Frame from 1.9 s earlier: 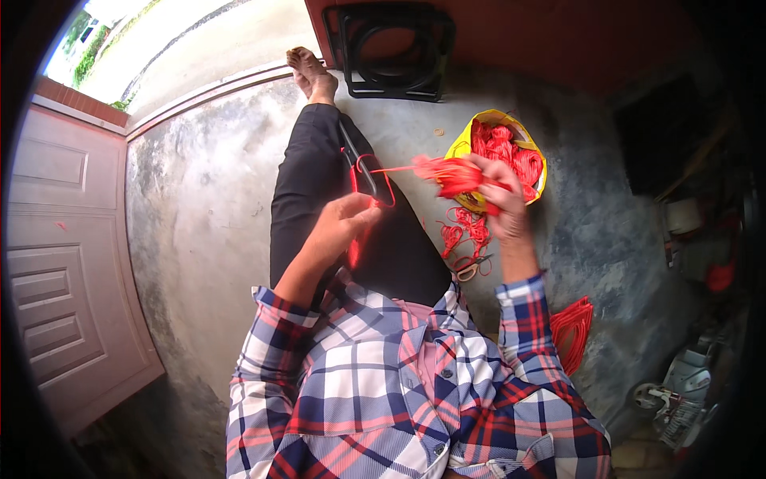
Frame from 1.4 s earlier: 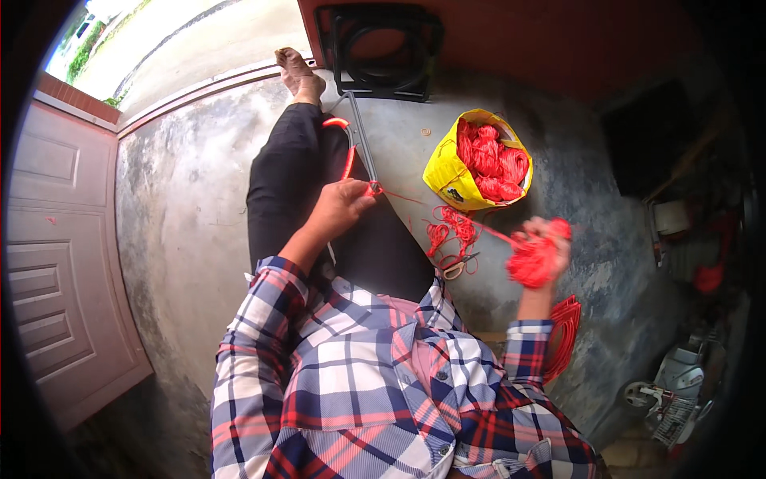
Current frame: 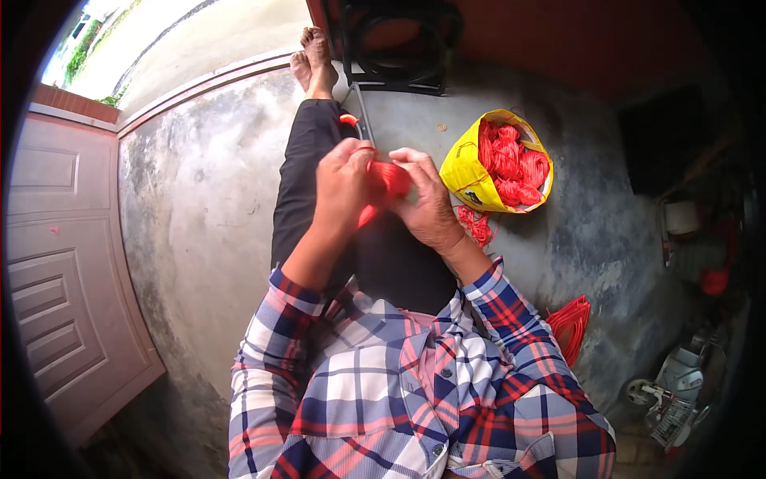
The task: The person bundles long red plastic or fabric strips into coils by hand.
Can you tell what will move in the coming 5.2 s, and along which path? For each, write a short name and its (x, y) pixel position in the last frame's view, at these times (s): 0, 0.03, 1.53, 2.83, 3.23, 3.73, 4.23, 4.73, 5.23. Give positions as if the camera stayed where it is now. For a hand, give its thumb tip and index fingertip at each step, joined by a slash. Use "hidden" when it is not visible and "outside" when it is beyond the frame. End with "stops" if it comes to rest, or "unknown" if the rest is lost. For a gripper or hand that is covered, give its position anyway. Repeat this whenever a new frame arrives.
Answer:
bundle of red plastic cord: (385, 184) (392, 182) (390, 183) (420, 194) (369, 178) (529, 209) (482, 242) (345, 180) (436, 165)
left hand: (361, 147)/(366, 157) (371, 147)/(378, 160) (366, 181)/(365, 168) (360, 161)/(368, 172) (362, 148)/(369, 163) (360, 156)/(371, 176) (403, 219)/(386, 195) (344, 174)/(351, 164) (382, 209)/(376, 202)
right hand: (388, 193)/(392, 164) (388, 193)/(393, 163) (382, 192)/(381, 174) (433, 197)/(425, 184) (378, 194)/(381, 167) (551, 186)/(530, 179) (516, 216)/(491, 213) (408, 178)/(401, 167) (462, 178)/(466, 173)

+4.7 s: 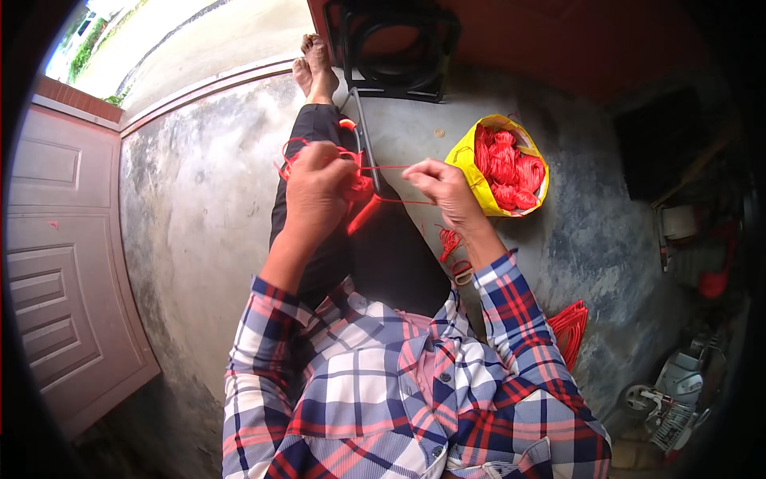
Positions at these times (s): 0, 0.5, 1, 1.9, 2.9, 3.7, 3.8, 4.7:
bundle of red plastic cord: (349, 180) (438, 167) (472, 338) (400, 160) (432, 245) (474, 190) (532, 216) (442, 227)
left hand: (348, 174)/(356, 165) (384, 211)/(379, 204) (389, 200)/(377, 185) (374, 153)/(373, 169) (442, 262)/(439, 230) (373, 190)/(359, 158) (376, 194)/(363, 160) (396, 208)/(377, 153)
right hand: (410, 180)/(404, 170) (463, 179)/(467, 175) (486, 375)/(456, 322) (391, 175)/(394, 153) (449, 237)/(408, 226) (492, 205)/(497, 191) (562, 217)/(561, 196) (434, 226)/(427, 227)

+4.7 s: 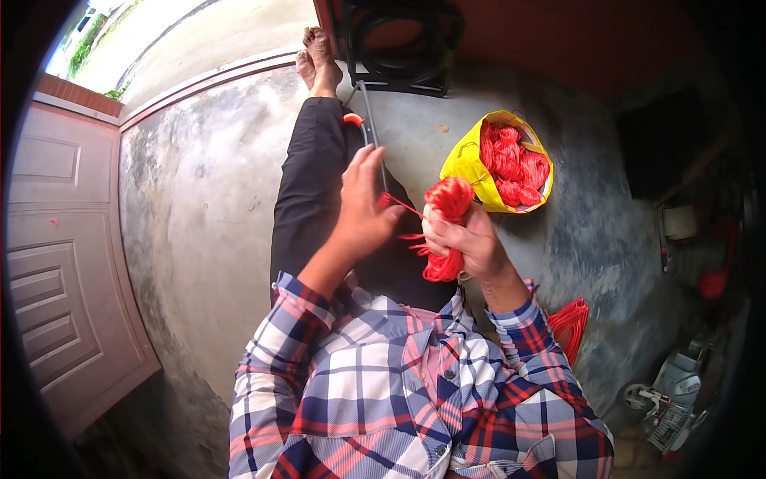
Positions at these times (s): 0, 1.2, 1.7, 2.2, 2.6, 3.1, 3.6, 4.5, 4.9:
bundle of red plastic cord: (445, 225) (578, 210) (453, 256) (339, 182) (447, 179) (540, 382) (392, 190) (581, 238) (397, 216)
left hand: (397, 205)/(377, 149) (363, 161)/(374, 177) (450, 266)/(443, 231) (356, 187)/(360, 174) (388, 205)/(384, 208) (397, 190)/(387, 177) (372, 169)/(371, 187) (354, 163)/(367, 185) (408, 219)/(408, 190)
right hand: (438, 224)/(430, 225) (593, 190)/(573, 185) (478, 242)/(445, 241) (389, 185)/(390, 173) (462, 191)/(471, 188) (601, 395)/(559, 357) (390, 192)/(385, 181) (607, 220)/(589, 207) (426, 222)/(391, 218)

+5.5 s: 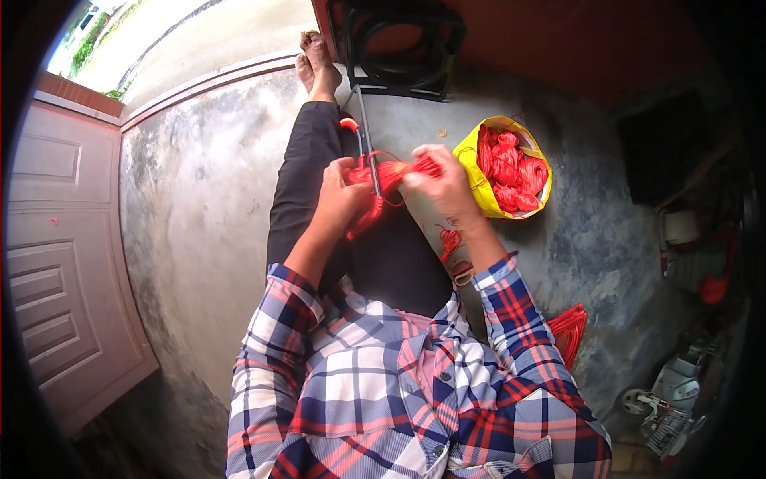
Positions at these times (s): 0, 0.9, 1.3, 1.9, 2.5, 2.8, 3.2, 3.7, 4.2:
bundle of red plastic cord: (390, 175) (531, 344) (399, 224) (375, 211) (485, 299) (598, 262) (376, 226) (348, 203) (476, 205)
metal hanger partly wrapped in red cord: (367, 153) (371, 161) (378, 166) (371, 164) (373, 168) stops
left hand: (367, 187)/(358, 160) (404, 241)/(386, 177) (373, 204)/(377, 203) (356, 181)/(359, 186) (360, 182)/(380, 204) (373, 199)/(376, 203) (383, 237)/(388, 208) (363, 204)/(365, 187) (378, 217)/(370, 180)
right hand: (411, 179)/(412, 161) (567, 373)/(550, 306) (410, 218)/(407, 211) (376, 219)/(376, 197) (509, 274)/(476, 261) (634, 246)/(615, 235) (418, 226)/(392, 238) (395, 213)/(398, 188) (515, 205)/(507, 188)

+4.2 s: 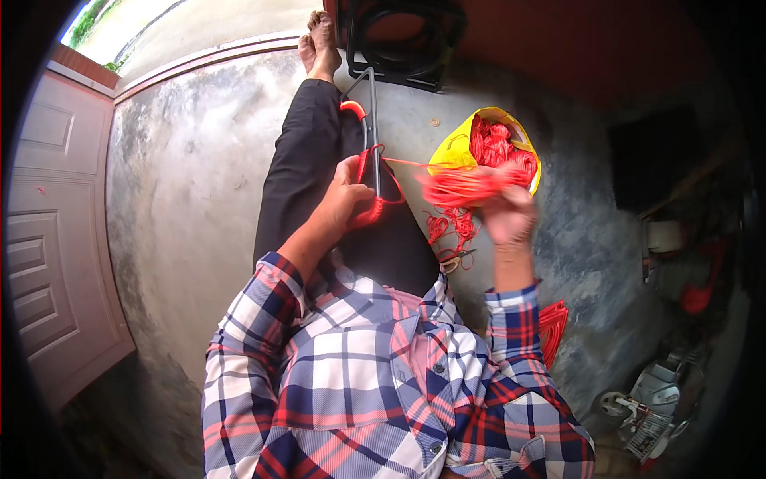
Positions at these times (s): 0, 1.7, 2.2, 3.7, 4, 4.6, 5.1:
bundle of red plastic cord: (470, 186) (392, 185) (612, 245) (476, 190) (554, 319) (395, 189) (445, 169)
left hand: (370, 192)/(364, 157) (352, 161)/(353, 169) (373, 179)/(375, 183) (369, 188)/(368, 163) (373, 188)/(373, 160) (361, 176)/(355, 181) (359, 162)/(363, 174)
right hand: (509, 188)/(502, 171) (382, 196)/(386, 168) (640, 235)/(624, 228) (528, 177)/(516, 160) (611, 271)/(576, 272) (381, 195)/(379, 182) (473, 154)/(465, 139)

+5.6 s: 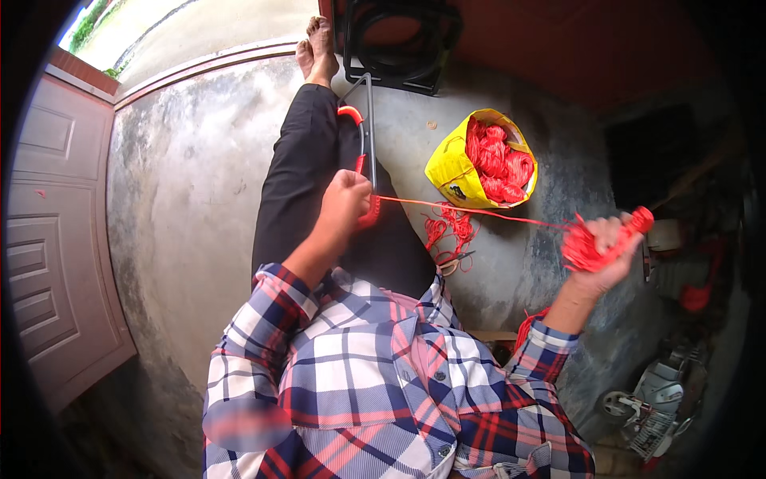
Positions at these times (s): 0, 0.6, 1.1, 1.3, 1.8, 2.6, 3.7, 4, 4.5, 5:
bundle of red plastic cord: (604, 242) (345, 179) (432, 184) (555, 225) (415, 207) (468, 218) (653, 304) (616, 267) (392, 213) (376, 184)
left hand: (369, 184)/(368, 186) (344, 175)/(353, 158) (349, 184)/(344, 157) (365, 196)/(369, 166) (369, 210)/(369, 171) (372, 174)/(369, 168) (364, 188)/(365, 191) (364, 195)/(365, 187) (386, 201)/(393, 171) (359, 197)/(366, 182)
right hand: (643, 237)/(625, 217) (421, 180)/(403, 175) (461, 186)/(463, 178) (576, 209)/(570, 194) (401, 205)/(400, 186) (461, 236)/(447, 207) (689, 295)/(677, 295) (636, 257)/(625, 257) (411, 229)/(381, 237) (385, 200)/(386, 180)

